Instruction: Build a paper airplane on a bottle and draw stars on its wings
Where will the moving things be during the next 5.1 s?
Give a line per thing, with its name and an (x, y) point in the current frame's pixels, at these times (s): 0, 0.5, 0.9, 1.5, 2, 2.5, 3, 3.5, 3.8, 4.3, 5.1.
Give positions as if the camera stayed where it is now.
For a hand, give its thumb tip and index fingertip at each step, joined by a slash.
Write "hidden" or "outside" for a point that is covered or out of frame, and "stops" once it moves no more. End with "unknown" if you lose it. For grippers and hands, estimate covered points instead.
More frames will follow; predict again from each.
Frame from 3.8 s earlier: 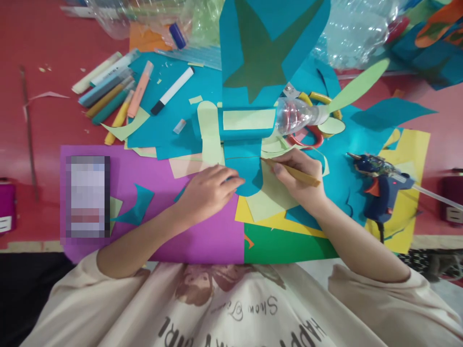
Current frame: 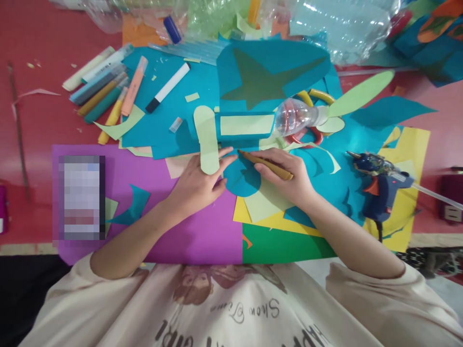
mustard-yellow marker: (266, 165) (267, 171) (266, 179) (264, 187) (271, 159) (270, 160) (273, 164) (279, 170) (283, 173) (289, 178) (299, 178)
left hand: (222, 175)/(237, 158) (223, 176)/(235, 149) stops
right hand: (253, 165)/(245, 158) (253, 170)/(244, 167) (251, 179)/(244, 180) (251, 186)/(245, 188) (258, 161)/(251, 151) (257, 162)/(248, 151) (260, 163)/(251, 158) (265, 168)/(257, 168) (269, 169)/(262, 175) (276, 175)/(273, 185) (284, 174)/(279, 186)

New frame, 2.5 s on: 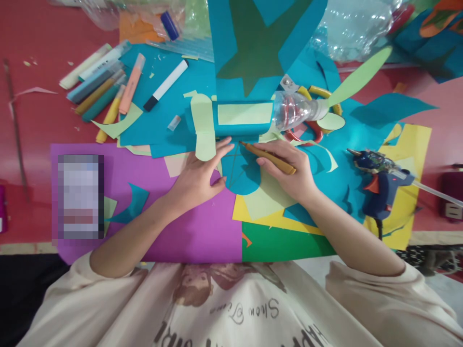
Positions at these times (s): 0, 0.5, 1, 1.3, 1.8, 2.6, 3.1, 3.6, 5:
mustard-yellow marker: (269, 158) (272, 162) (279, 168) (282, 171) (289, 177) (298, 176) (260, 171) (253, 168) (280, 176)
right hand: (256, 160)/(247, 150) (259, 161)/(250, 156) (264, 166)/(256, 166) (268, 167)/(261, 173) (275, 173)/(272, 184) (283, 172)/(278, 184) (245, 172)/(239, 167) (240, 170)/(232, 164) (264, 169)/(266, 184)

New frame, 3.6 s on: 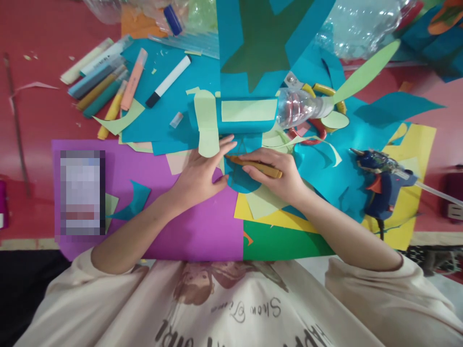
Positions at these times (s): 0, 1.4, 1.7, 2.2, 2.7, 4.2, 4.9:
mustard-yellow marker: (255, 167) (283, 175) (287, 176) (299, 168) (284, 152) (272, 170) (272, 180)
left hand: (225, 173)/(239, 146) (224, 174)/(237, 146) (224, 174)/(236, 146) (223, 174)/(237, 147) (227, 173)/(238, 146) (228, 172)/(232, 173) (229, 172)/(232, 173)
right hand: (242, 168)/(235, 162) (266, 167)/(269, 183) (272, 169)/(276, 186) (286, 150)/(278, 172) (308, 126)/(259, 139) (251, 170)/(251, 172) (251, 179)/(253, 186)

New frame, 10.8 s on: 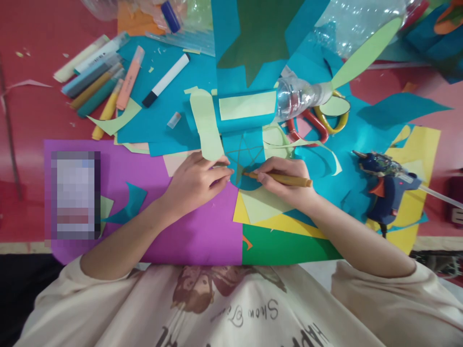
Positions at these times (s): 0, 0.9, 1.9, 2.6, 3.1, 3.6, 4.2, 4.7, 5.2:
mustard-yellow marker: (279, 178) (287, 167) (284, 169) (285, 166) stops
left hand: (228, 174)/(231, 176) (240, 194)/(245, 189) stops
right hand: (254, 175)/(256, 181) (255, 161)/(259, 171) (252, 165)/(257, 170) (252, 163)/(260, 172) (254, 164)/(262, 174) (254, 162)/(261, 173) (256, 160)/(262, 169) (254, 165)/(264, 176) (255, 158)/(262, 169)

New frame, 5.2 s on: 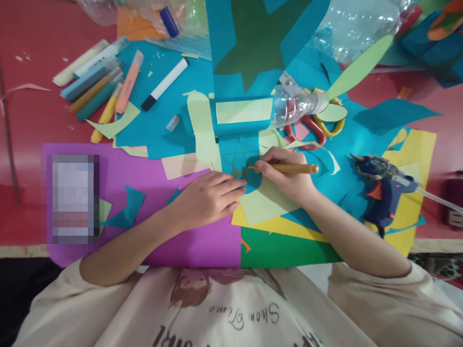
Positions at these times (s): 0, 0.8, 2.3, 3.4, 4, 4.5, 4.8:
right hand: (253, 162)/(260, 172) (258, 163)/(263, 173) (256, 160)/(263, 171) (257, 160)/(265, 172) (259, 169)/(269, 180) (253, 162)/(265, 173) (250, 163)/(264, 175)

